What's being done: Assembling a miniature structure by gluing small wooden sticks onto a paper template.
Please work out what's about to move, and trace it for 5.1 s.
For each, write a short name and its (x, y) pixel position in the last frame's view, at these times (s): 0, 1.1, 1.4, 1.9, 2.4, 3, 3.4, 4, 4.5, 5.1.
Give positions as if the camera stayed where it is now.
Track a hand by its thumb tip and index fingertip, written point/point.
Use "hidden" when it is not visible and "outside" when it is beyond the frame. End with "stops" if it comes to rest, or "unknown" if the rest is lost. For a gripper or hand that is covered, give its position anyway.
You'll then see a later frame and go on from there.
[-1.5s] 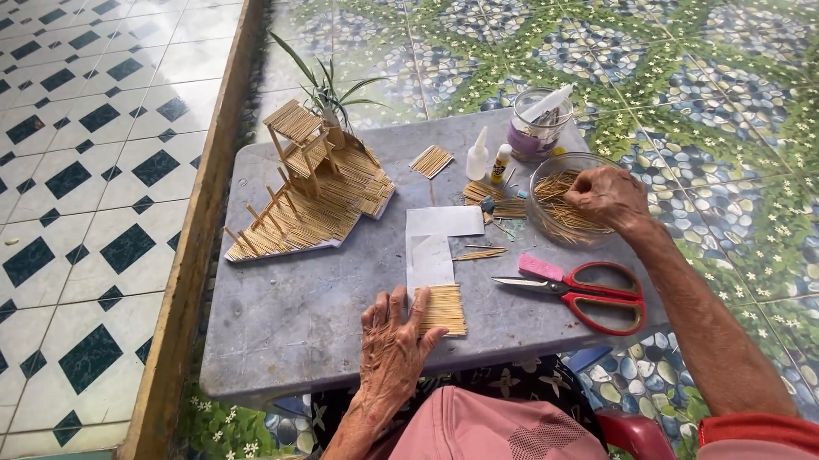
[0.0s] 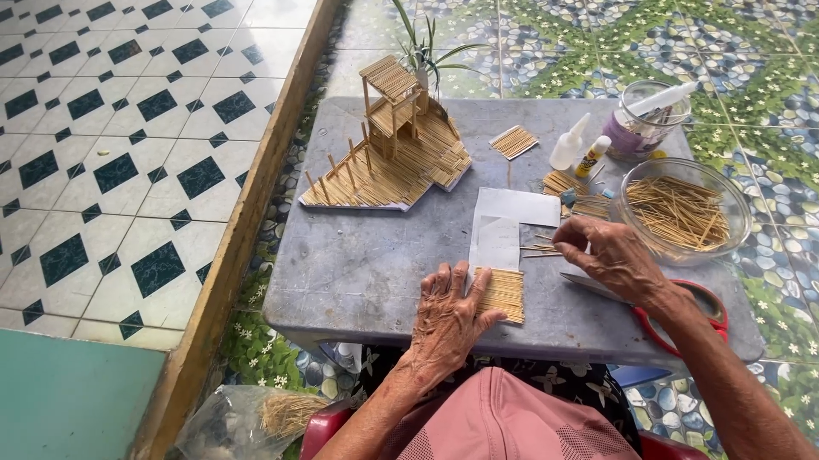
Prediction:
red-handled scissors: (665, 310) (665, 310) (665, 310) (665, 310) (665, 310) (665, 310) (665, 310) (665, 310) (665, 310) (641, 320)
thin wooden stick: (548, 238) (494, 267) (492, 268) (497, 269) hidden hidden hidden hidden hidden hidden
right hand: (560, 249)/(562, 247) (496, 265)/(499, 265) (497, 268)/(499, 268) (521, 273)/(501, 241) (515, 283)/(493, 246) (512, 291)/(504, 256) (507, 306)/(500, 269) (510, 305)/(501, 271) (635, 297)/(623, 260) (673, 353)/(672, 317)

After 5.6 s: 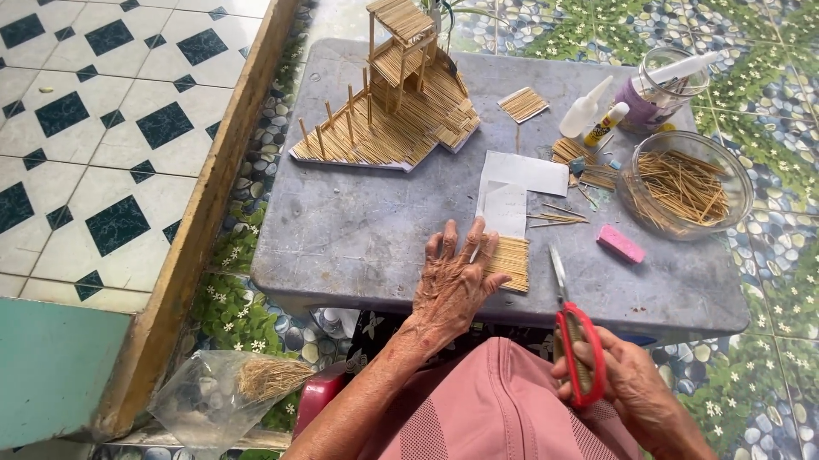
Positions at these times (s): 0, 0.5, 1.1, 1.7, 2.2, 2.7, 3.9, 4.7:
red-handled scissors: (571, 326) (539, 322) (531, 315) (528, 314) (537, 314) (539, 316) (538, 313) (565, 315)
right hand: (578, 344)/(561, 334) (547, 338)/(540, 337) (544, 339)/(537, 332) (543, 336)/(536, 335) (553, 332)/(546, 332) (550, 335)/(542, 334) (550, 334)/(538, 332) (577, 342)/(563, 327)

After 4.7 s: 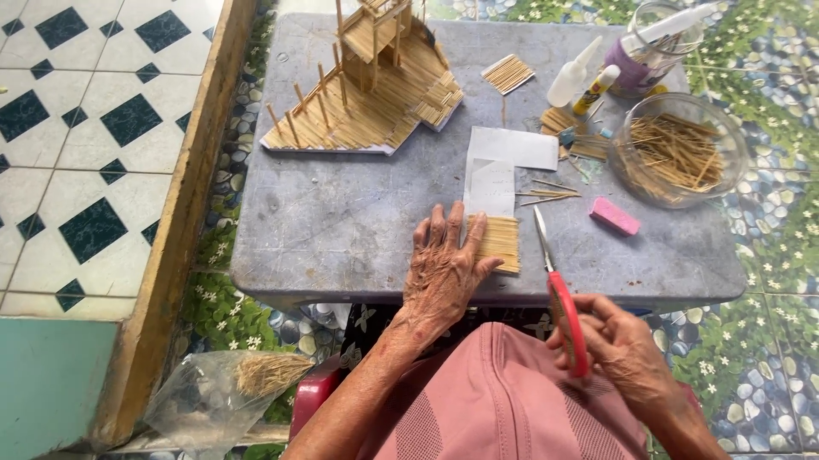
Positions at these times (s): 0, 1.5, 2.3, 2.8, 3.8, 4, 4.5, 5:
red-handled scissors: (561, 296) (671, 245) stops
thin wooden stick: (548, 199) (544, 202) (496, 209) (484, 216) (492, 218) hidden hidden hidden
right hand: (574, 323)/(558, 308) (559, 205)/(564, 203) (498, 207)/(505, 206) (490, 213)/(494, 210) (521, 211)/(520, 210) (536, 223)/(527, 219) (547, 228)/(530, 226) (547, 228)/(530, 224)

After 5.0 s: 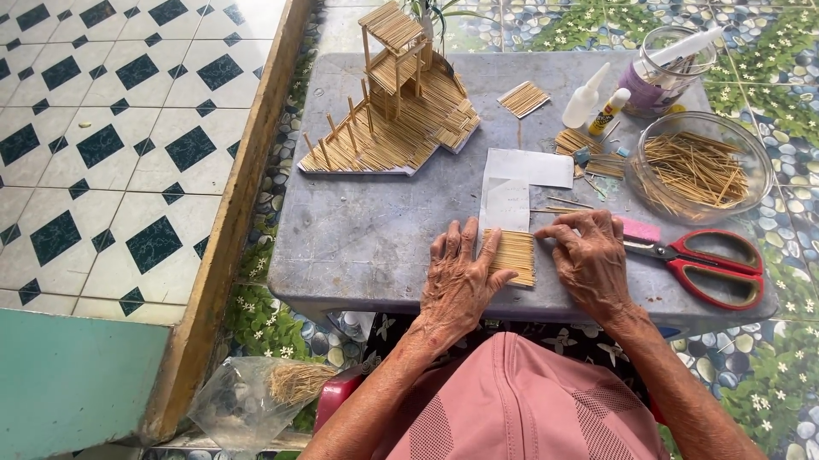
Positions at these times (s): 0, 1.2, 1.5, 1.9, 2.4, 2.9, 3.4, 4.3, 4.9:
thin wooden stick: hidden hidden hidden hidden (558, 211) (562, 204) (510, 230) (509, 232) hidden
right hand: (559, 243)/(541, 239) (549, 248)/(527, 234) (548, 248)/(525, 235) (545, 247)/(526, 234) (572, 212)/(577, 211) (577, 209)/(592, 208) (513, 226)/(526, 223) (531, 221)/(532, 220) (551, 245)/(532, 217)

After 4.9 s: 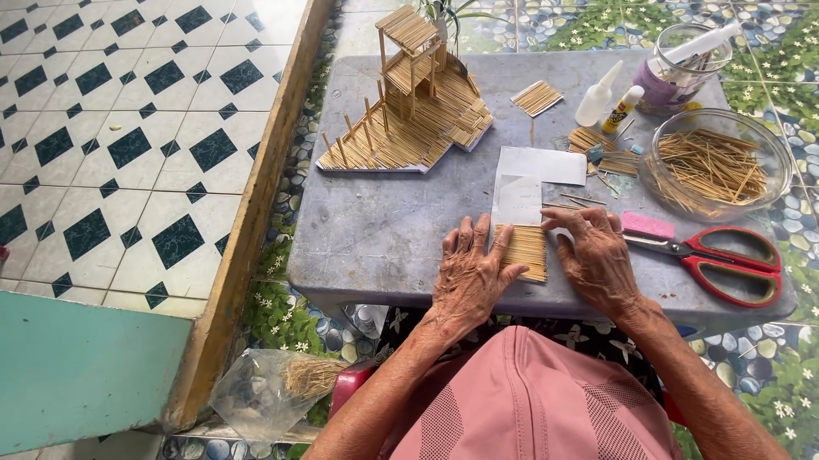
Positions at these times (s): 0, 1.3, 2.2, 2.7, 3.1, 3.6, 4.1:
thin wooden stick: hidden hidden hidden (565, 206) (566, 206) (554, 208) (559, 183)
right hand: (562, 240)/(544, 212) (550, 248)/(526, 212) (546, 244)/(526, 210) (580, 209)/(576, 204) (571, 208)/(576, 206) (551, 205)/(565, 206) (562, 203)/(562, 184)

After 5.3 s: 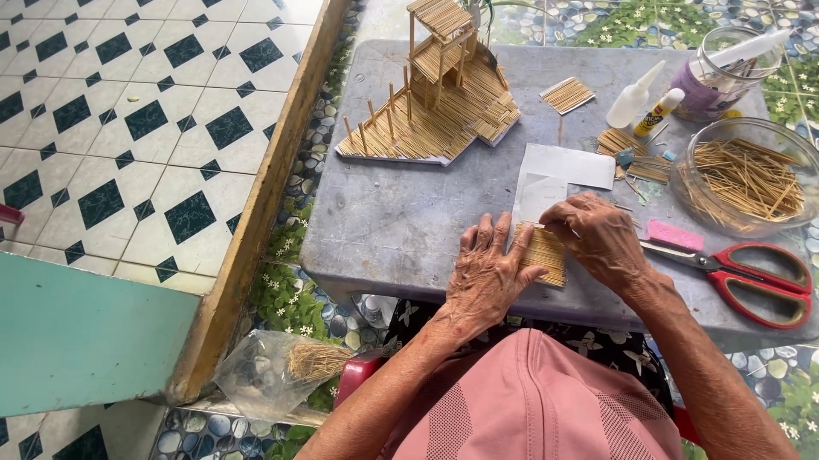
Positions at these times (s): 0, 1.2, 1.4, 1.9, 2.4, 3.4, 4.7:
right hand: (549, 223)/(551, 224) (558, 217)/(556, 216) (580, 225)/(577, 222) (557, 232)/(551, 227) (568, 230)/(558, 218) (592, 241)/(573, 222) (554, 260)/(548, 228)

